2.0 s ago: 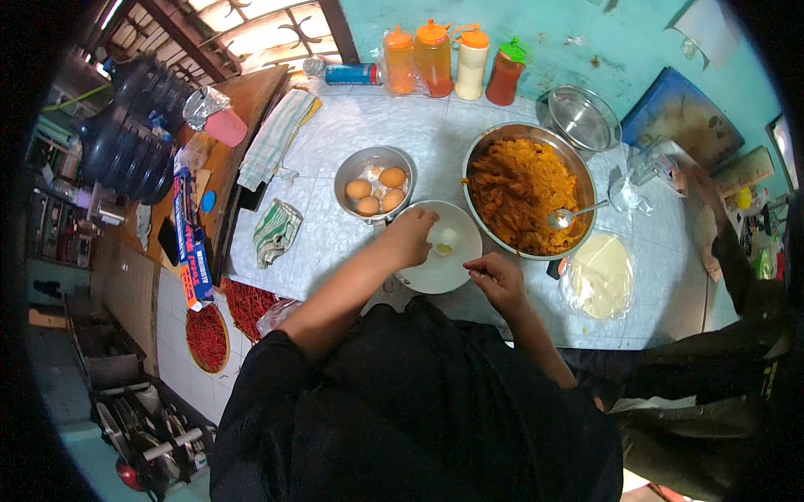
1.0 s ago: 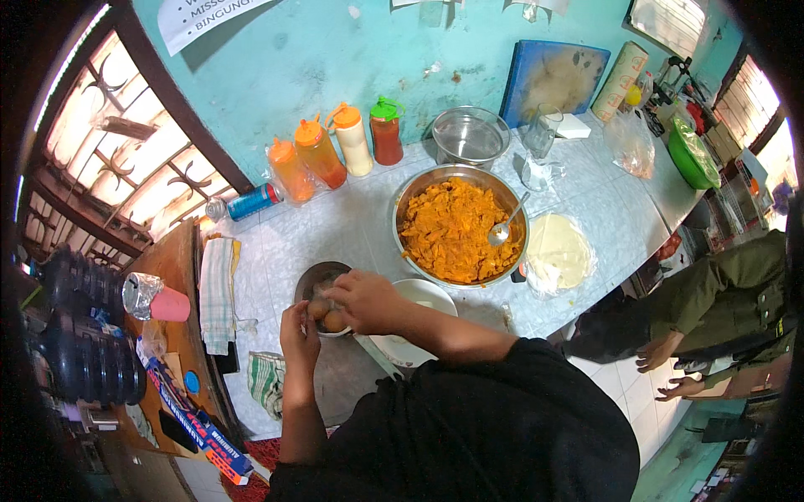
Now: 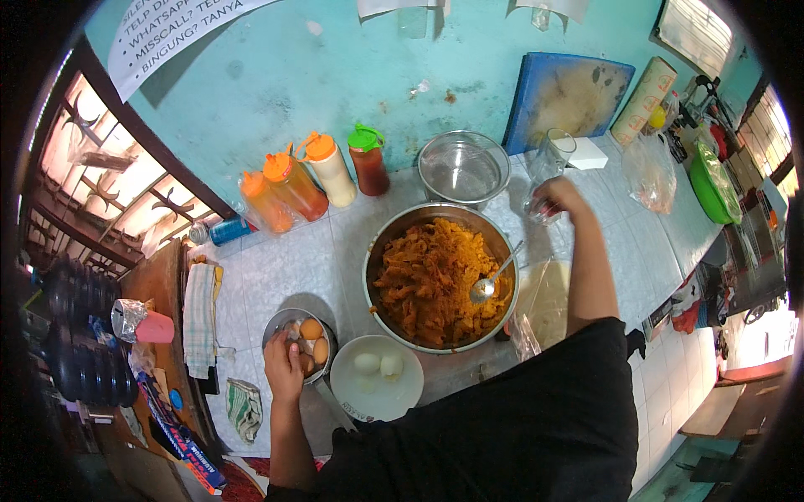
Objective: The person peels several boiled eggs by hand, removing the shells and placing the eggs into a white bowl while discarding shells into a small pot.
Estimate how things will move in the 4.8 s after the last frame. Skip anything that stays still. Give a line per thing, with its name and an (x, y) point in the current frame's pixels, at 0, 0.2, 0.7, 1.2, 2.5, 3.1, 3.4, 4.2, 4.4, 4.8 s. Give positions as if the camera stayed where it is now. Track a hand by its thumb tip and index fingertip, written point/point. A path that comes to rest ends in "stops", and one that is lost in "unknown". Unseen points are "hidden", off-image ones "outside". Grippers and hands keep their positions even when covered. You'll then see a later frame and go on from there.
crumpled aluminum foil piece: (540, 208) (551, 139) (554, 150) (551, 153) (552, 162) stops
boiled egg: hidden hidden hidden hidden (311, 342) (319, 344) (339, 344) (330, 346) (313, 349) (302, 345)
left hand: (293, 346)/(286, 334) (295, 346)/(287, 335) (295, 352)/(287, 340) (296, 357)/(287, 346) (322, 355)/(310, 332) (328, 351)/(314, 333) (343, 354)/(337, 336) (322, 342)/(327, 335) (299, 328)/(322, 334) (288, 335)/(308, 332)
right hand: (538, 190)/(537, 197) (592, 138)/(578, 133) (596, 166)/(586, 155) (583, 162)/(576, 160) (445, 380)/(436, 368) (421, 382)/(412, 371) (424, 378)/(416, 368) (373, 372)/(363, 359) (331, 359)/(318, 344) (319, 349)/(304, 335)

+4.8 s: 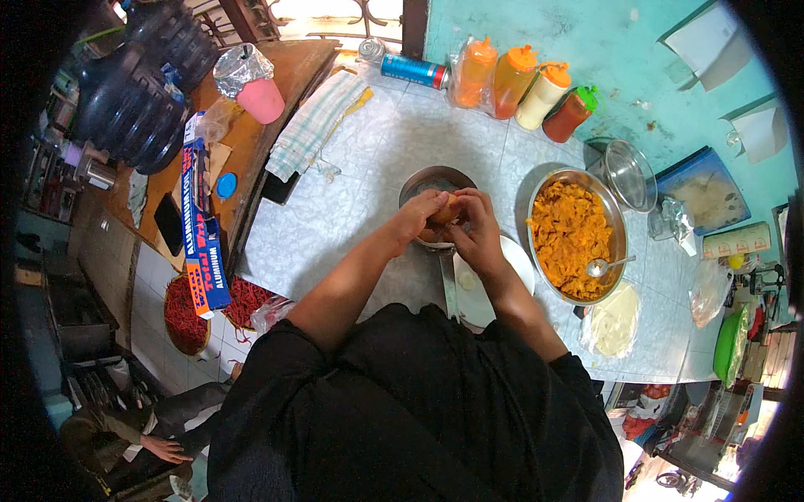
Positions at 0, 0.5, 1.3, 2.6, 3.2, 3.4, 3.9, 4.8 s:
left hand: (446, 192)/(457, 202) (444, 186)/(452, 194) (441, 188)/(449, 193) (437, 188)/(446, 190) (442, 190)/(448, 195) (441, 187)/(450, 192) (448, 190)/(454, 199) (450, 185)/(452, 201)

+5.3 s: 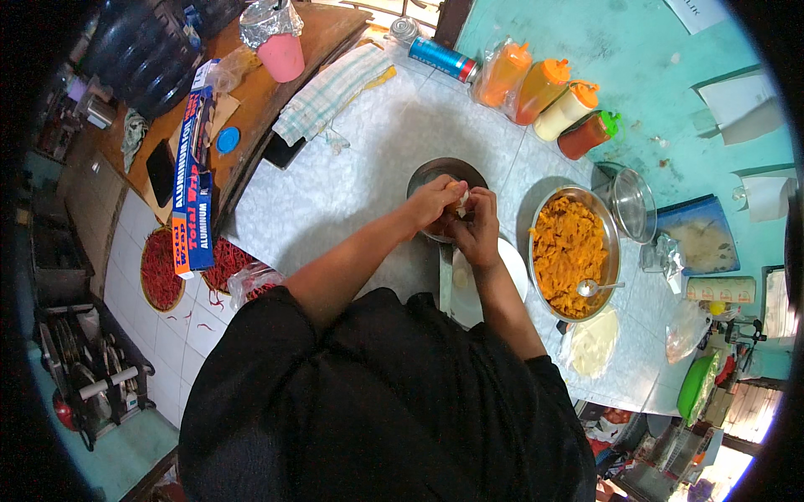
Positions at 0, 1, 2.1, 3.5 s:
boiled egg: (460, 201) (457, 198) (450, 203) (452, 215)

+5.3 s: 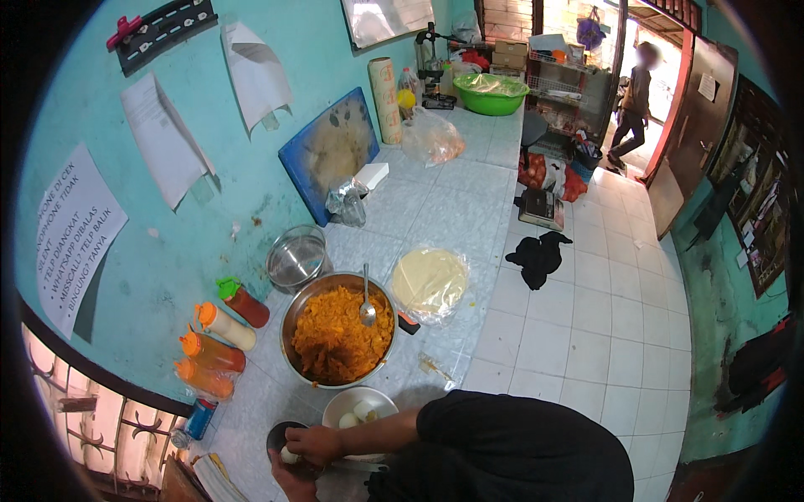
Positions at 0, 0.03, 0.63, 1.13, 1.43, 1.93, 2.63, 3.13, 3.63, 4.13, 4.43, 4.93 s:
boiled egg: (290, 454) (289, 454) (290, 453) (292, 451) (293, 452) (300, 449) stops
left hand: (269, 450)/(286, 437) (269, 451)/(286, 437) (274, 451)/(289, 441) (275, 450)/(288, 439) (278, 447)/(289, 439) (279, 445)/(299, 441) (286, 436)/(306, 440) (278, 441)/(298, 439) (281, 439)/(300, 437) (279, 442)/(297, 439) (282, 439)/(301, 439) (285, 438)/(301, 440)
right hand: (304, 462)/(292, 452) (303, 461)/(291, 451) (309, 465)/(297, 455) (309, 465)/(291, 453) (318, 463)/(296, 459) (315, 455)/(306, 456) (317, 449)/(300, 449) (318, 438)/(311, 436) (314, 450)/(299, 451) (316, 442)/(309, 440) (309, 442)/(293, 440) (315, 447)/(308, 447)

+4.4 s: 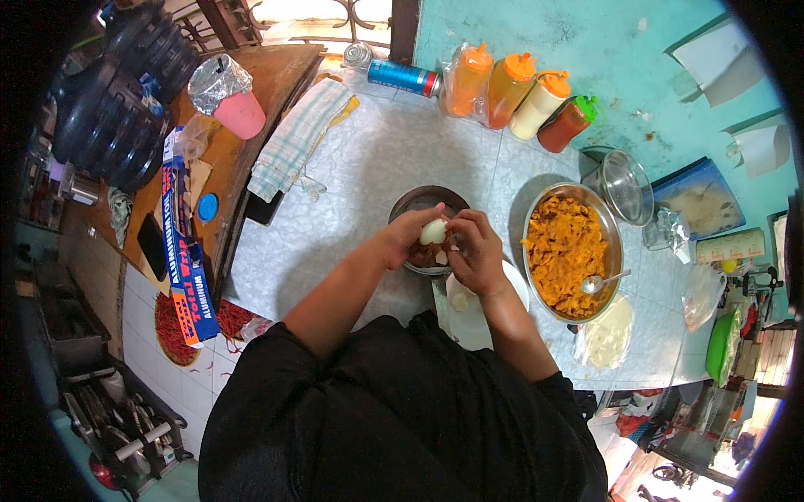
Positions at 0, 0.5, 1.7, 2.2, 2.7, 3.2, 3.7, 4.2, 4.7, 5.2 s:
left hand: (439, 203)/(446, 228) (442, 206)/(444, 227) (439, 211)/(451, 220) (452, 215)/(451, 226) (439, 203)/(448, 221) (442, 206)/(446, 219) (444, 208)/(445, 219) (438, 202)/(448, 220) (448, 211)/(452, 221) (447, 212)/(455, 223)
right hand: (454, 245)/(453, 227) (448, 253)/(450, 247) (463, 244)/(465, 231) (443, 252)/(445, 241) (454, 250)/(458, 239) (443, 247)/(441, 239) (451, 251)/(449, 233) (448, 249)/(449, 235) (449, 242)/(449, 229) (458, 243)/(458, 233)

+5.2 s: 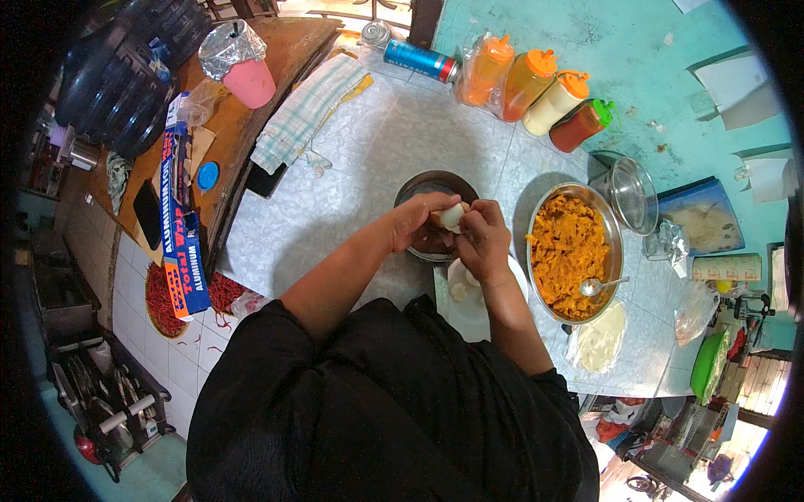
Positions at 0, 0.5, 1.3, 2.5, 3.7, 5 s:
boiled egg: (454, 217) (443, 202) (447, 202) hidden (461, 226) (466, 291)
left hand: (455, 199)/(461, 211) (443, 186)/(457, 198) (448, 191)/(459, 202) (433, 217)/(430, 191) (448, 195)/(447, 182) (451, 216)/(453, 203)
right hand: (463, 231)/(463, 222) (466, 238)/(468, 226) (459, 244)/(461, 235) (511, 260)/(512, 251) (469, 223)/(456, 205) (611, 315)/(608, 312)

